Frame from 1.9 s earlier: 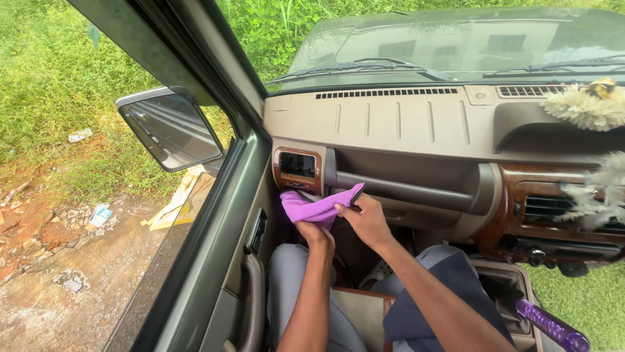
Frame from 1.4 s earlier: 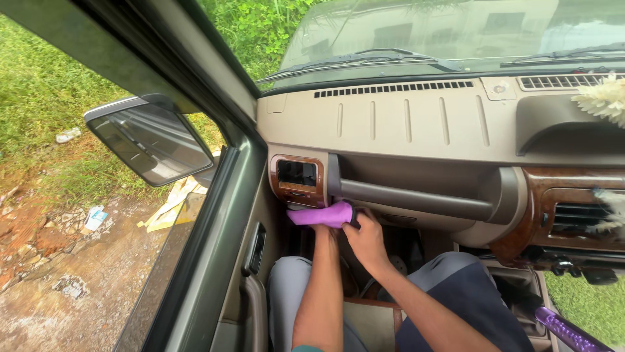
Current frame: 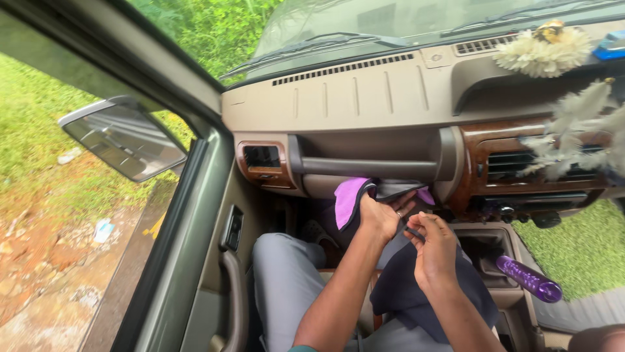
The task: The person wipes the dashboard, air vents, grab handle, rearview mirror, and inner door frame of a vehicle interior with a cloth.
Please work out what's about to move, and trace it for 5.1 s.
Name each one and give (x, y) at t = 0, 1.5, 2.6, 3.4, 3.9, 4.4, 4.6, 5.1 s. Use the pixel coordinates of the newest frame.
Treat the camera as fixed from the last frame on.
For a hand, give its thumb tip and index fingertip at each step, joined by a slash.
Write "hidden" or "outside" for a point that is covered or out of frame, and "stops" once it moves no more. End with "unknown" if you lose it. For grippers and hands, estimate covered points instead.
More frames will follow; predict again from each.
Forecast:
purple and grey microfiber cloth: (371, 196) (334, 273) (442, 210) (328, 34) outside outside outside (265, 49)
left hand: (372, 187)/(389, 181) (326, 230)/(335, 221) (284, 163)/(292, 159) (268, 61)/(260, 38) (283, 9)/outside outside outside (258, 74)/(241, 67)
right hand: (423, 216)/(417, 218) (337, 260)/(328, 244) (396, 202)/(396, 189) (310, 74)/(312, 36) outside outside outside (283, 59)/(268, 45)

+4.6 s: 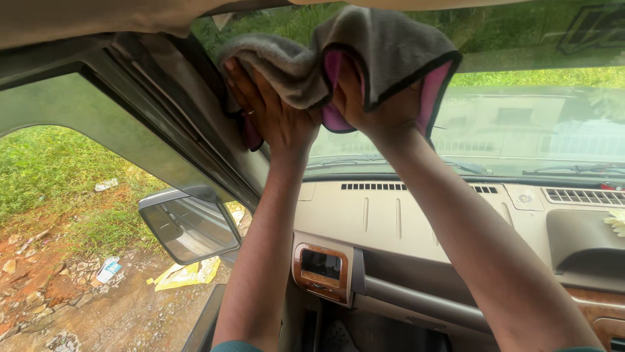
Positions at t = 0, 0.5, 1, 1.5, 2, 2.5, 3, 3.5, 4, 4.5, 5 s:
purple and grey microfiber cloth: (342, 70) (343, 147) (387, 169) (464, 182) (516, 195) (540, 170) (577, 96) (571, 80) (351, 84) (361, 152) (575, 128)
left hand: (313, 81)/(263, 56) (330, 168)/(314, 158) (367, 198)/(357, 177) (437, 196)/(421, 189) (503, 205)/(497, 196) (476, 159)/(472, 158) (478, 116)/(461, 88) (522, 102)/(519, 61) (332, 102)/(280, 71) (358, 160)/(329, 132) (546, 119)/(554, 115)
right hand: (335, 85)/(353, 39) (360, 160)/(348, 145) (403, 175)/(389, 161) (468, 195)/(456, 181) (548, 193)/(560, 191) (578, 159)/(622, 162) (553, 103)/outside (550, 93)/outside (350, 103)/(353, 82) (390, 159)/(374, 145) (602, 134)/outside

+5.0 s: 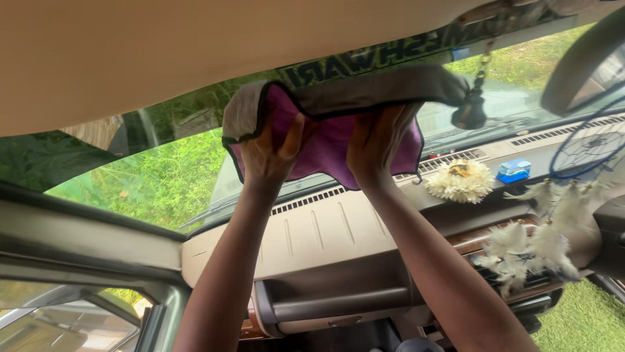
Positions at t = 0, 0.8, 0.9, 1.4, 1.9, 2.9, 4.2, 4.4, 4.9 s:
purple and grey microfiber cloth: (332, 122) (404, 94) (410, 97) (381, 151) (353, 125) (453, 126) (390, 155) (381, 186) (292, 221)
left hand: (307, 124)/(298, 123) (416, 93)/(434, 67) (416, 99)/(414, 90) (368, 152)/(376, 142) (320, 149)/(320, 129) (420, 133)/(448, 121) (361, 189)/(371, 163) (364, 206)/(363, 188) (274, 241)/(274, 232)
right hand: (358, 118)/(382, 91) (421, 102)/(428, 93) (428, 108)/(433, 99) (382, 126)/(382, 121) (384, 117)/(394, 109) (487, 81)/(508, 71) (402, 132)/(444, 126) (387, 155)/(408, 150) (278, 202)/(288, 196)

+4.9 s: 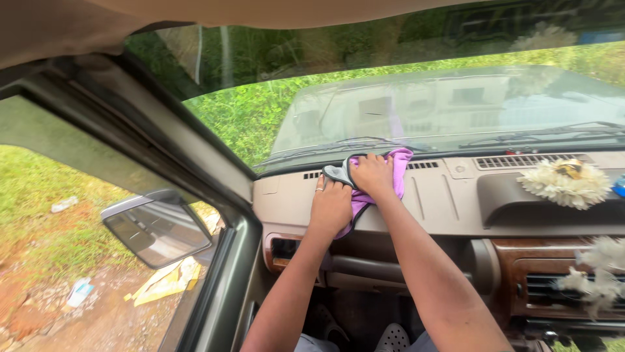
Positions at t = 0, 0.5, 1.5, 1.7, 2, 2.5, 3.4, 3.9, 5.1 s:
purple and grey microfiber cloth: (363, 186) (287, 202) (263, 313) (254, 328) (242, 342) (233, 337) outside outside outside
left hand: (346, 198)/(347, 190) (275, 234)/(268, 223) (225, 349)/(211, 338) outside/(223, 351) outside outside outside outside outside
right hand: (352, 165)/(361, 162) (265, 198)/(264, 185) (292, 288)/(289, 249) (279, 299)/(266, 273) (246, 325)/(252, 281) (191, 341)/(193, 307) outside outside outside

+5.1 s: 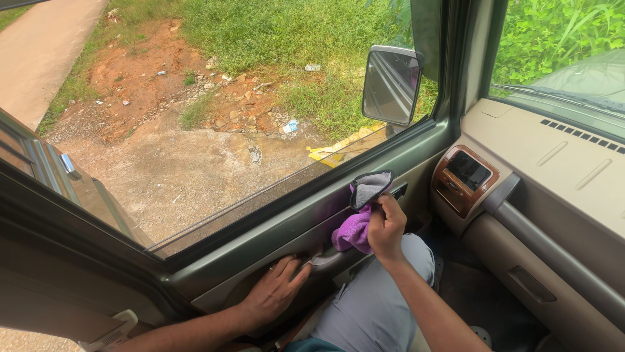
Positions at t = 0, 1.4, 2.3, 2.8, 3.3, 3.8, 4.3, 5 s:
purple and grey microfiber cloth: (361, 213) (354, 188) (256, 239) (289, 234) (337, 198) (415, 147) (420, 119) (456, 104)
left hand: (294, 285)/(308, 263) (309, 211)/(311, 196) (198, 299)/(198, 289) (255, 283)/(265, 237) (312, 242)/(316, 194) (394, 173)/(409, 146) (416, 128)/(415, 120) (424, 101)/(418, 93)
right hand: (377, 204)/(371, 198) (325, 203)/(320, 195) (228, 297)/(214, 290) (290, 281)/(273, 280) (345, 240)/(332, 235) (402, 175)/(412, 158) (415, 141)/(425, 126) (425, 110)/(425, 110)

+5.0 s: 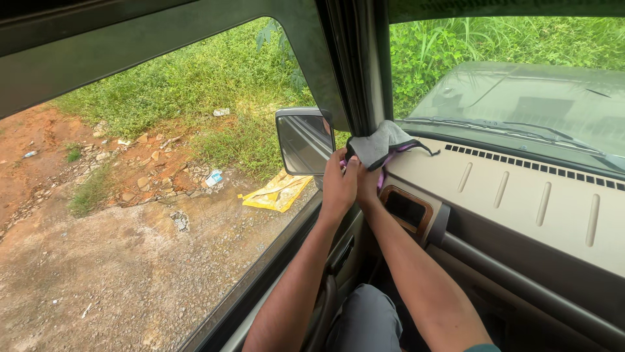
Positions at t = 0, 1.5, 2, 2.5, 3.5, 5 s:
purple and grey microfiber cloth: (381, 149) outside (181, 83) (186, 50) (13, 143) outside
left hand: (353, 156)/(345, 147) (174, 60)/(161, 19) (53, 190)/outside (95, 116)/(45, 58) outside unknown
right hand: (353, 156)/(352, 155) (188, 20)/outside (168, 151)/(129, 78) (160, 75)/(196, 29) (27, 116)/(14, 83) outside

